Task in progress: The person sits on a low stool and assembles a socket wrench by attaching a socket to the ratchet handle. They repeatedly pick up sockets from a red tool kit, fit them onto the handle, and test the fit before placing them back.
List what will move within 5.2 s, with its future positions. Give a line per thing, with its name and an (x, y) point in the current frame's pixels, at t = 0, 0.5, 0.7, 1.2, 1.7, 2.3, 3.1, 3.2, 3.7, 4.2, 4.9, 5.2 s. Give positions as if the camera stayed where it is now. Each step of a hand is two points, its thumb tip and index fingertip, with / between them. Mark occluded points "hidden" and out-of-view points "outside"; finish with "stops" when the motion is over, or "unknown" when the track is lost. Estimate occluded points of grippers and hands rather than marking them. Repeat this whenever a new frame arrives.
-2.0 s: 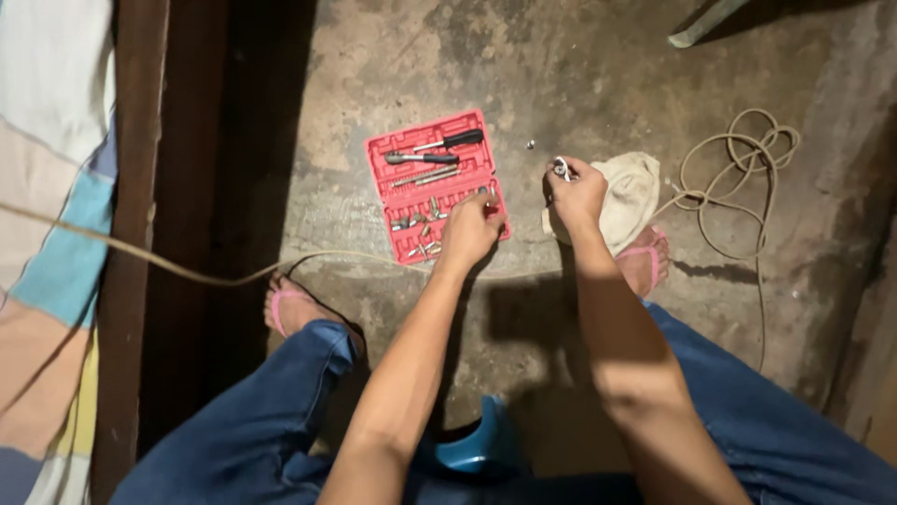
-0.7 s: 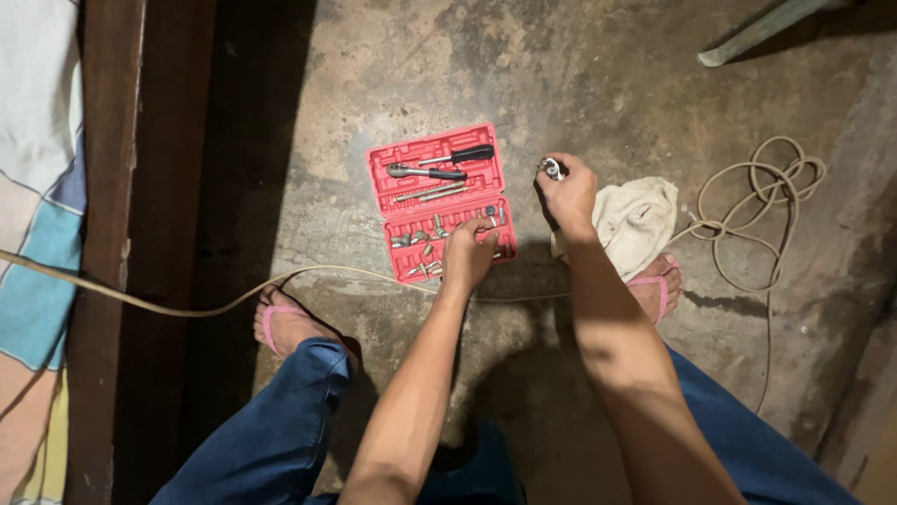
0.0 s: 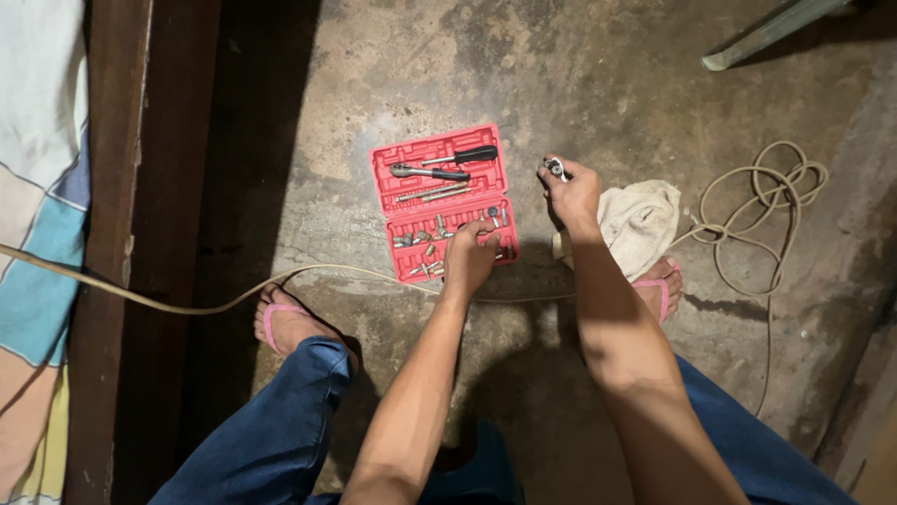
ratchet handle with black grip: (556, 173) (554, 174) (555, 175) (560, 171) (573, 168) (579, 179) (501, 250) (502, 249) (538, 267) (529, 266) (484, 248) (472, 290)
slim chrome socket: hidden hidden hidden hidden hidden hidden hidden hidden hidden hidden (391, 232) (402, 260)
left hand: (497, 234)/(488, 225) (497, 234)/(488, 225) (497, 234)/(488, 224) (495, 231)/(488, 224) (496, 232)/(487, 225) (479, 231)/(477, 225) (421, 262)/(408, 238) (419, 259)/(408, 240) (461, 264)/(459, 251) (465, 249)/(457, 241) (374, 213)/(389, 259) (377, 237)/(388, 284)
right hand: (540, 165)/(547, 152) (535, 166)/(546, 148) (534, 169)/(548, 147) (544, 159)/(548, 151) (551, 156)/(556, 145) (567, 166)/(573, 149) (481, 244)/(484, 236) (480, 244)/(484, 236) (515, 246)/(514, 231) (518, 249)/(510, 236) (477, 203)/(472, 222) (479, 277)/(474, 287)

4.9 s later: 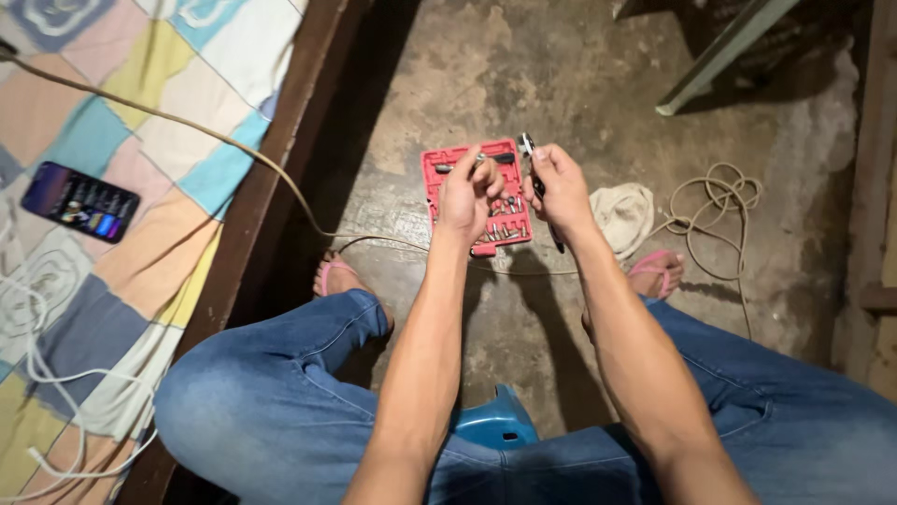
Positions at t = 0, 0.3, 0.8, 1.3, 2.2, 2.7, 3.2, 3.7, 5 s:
ratchet handle with black grip: (538, 185) (538, 164) (531, 151) (537, 151) (536, 153) (547, 144) (537, 148) (564, 181) (544, 149)
slim chrome socket: (479, 159) (493, 151) (507, 136) (513, 133) (502, 142) (508, 140) (517, 140) (531, 137) (521, 136)
left hand: (471, 144)/(473, 179) (483, 129)/(479, 170) (498, 134)/(508, 131) (500, 116)/(517, 145) (482, 116)/(482, 160) (491, 120)/(491, 164) (503, 128)/(518, 162) (531, 146)/(535, 132) (518, 140)/(523, 130)
right hand: (540, 148)/(532, 166) (546, 146)/(538, 169) (536, 146)/(531, 160) (540, 144)/(538, 170) (537, 149)/(539, 165) (548, 139)/(547, 156) (542, 143)/(527, 167) (580, 129)/(554, 157) (551, 138)/(541, 166)

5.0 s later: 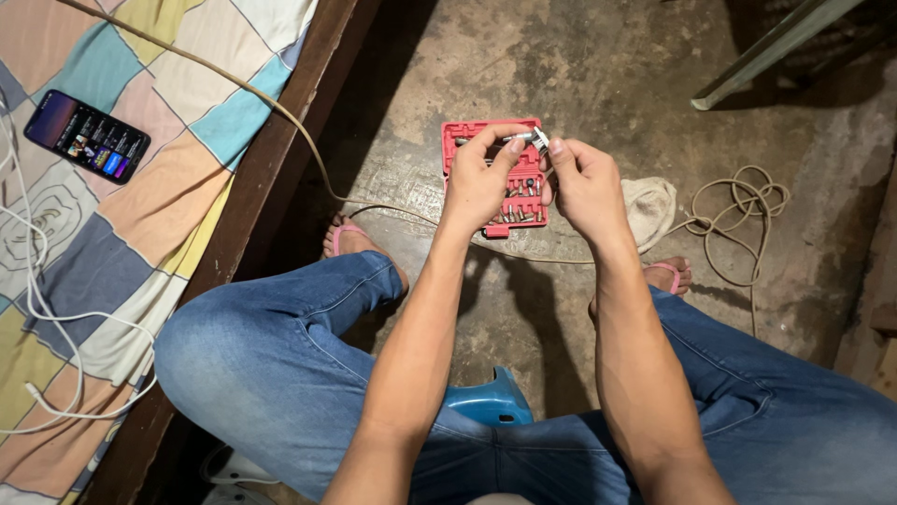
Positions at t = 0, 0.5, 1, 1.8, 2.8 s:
left hand: (521, 141)/(526, 132) (516, 144)/(520, 141) (491, 128)/(510, 148) (500, 133)/(509, 162) (499, 135)/(507, 166)
right hand: (554, 140)/(543, 168) (545, 144)/(537, 175) (553, 142)/(543, 167) (541, 153)/(539, 173) (542, 155)/(541, 180)

